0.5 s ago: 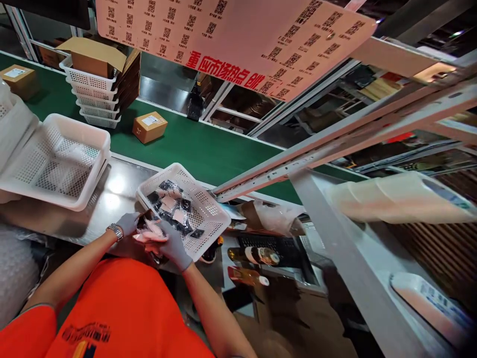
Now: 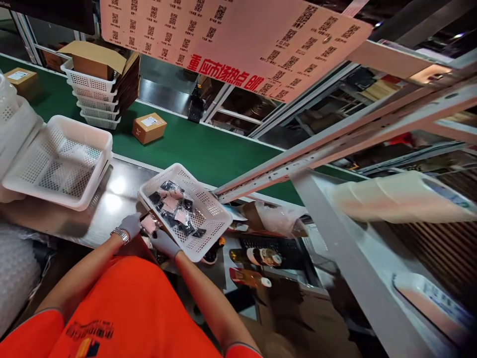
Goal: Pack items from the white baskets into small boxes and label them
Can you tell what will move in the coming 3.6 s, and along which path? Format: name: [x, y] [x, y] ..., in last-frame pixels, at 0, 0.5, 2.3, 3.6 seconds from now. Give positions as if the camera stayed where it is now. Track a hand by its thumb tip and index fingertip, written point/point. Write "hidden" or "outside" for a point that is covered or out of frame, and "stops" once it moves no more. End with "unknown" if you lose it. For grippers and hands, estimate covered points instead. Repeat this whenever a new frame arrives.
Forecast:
bunch of pink and black packets: [175, 208] [174, 208] [146, 232] hidden
bunch of black packets: hidden hidden [186, 219] [176, 215]
right hand: [150, 239]/[148, 239] [172, 223]/[173, 203] [147, 247]/[144, 227] [177, 224]/[171, 213]

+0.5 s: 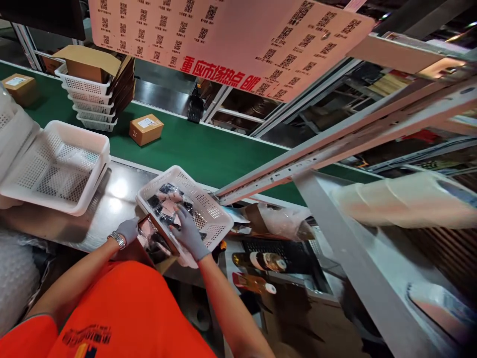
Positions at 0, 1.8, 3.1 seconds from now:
bunch of pink and black packets: [171, 212] [144, 237] hidden
bunch of black packets: hidden [185, 223] [175, 219]
right hand: [170, 227]/[171, 207] [146, 252]/[142, 232] [176, 228]/[170, 217]

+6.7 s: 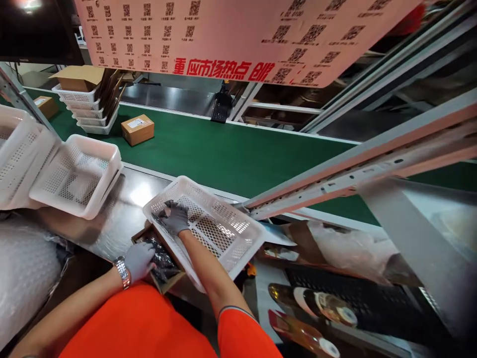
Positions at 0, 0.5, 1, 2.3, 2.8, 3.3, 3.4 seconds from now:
small open cardboard box: [160, 259] [157, 258] [150, 245] [155, 254] [153, 248] stops
small bunch of black and pink packets: [164, 212] [178, 199] [149, 240] hidden [149, 243] stops
left hand: [153, 266]/[154, 258] [135, 228]/[139, 220] [137, 229]/[142, 223] unknown
right hand: [161, 218]/[170, 203] [173, 206]/[178, 193] [150, 258]/[149, 237] [161, 261]/[157, 258] [155, 263]/[150, 257] [155, 260]/[150, 256] [158, 264]/[152, 259]

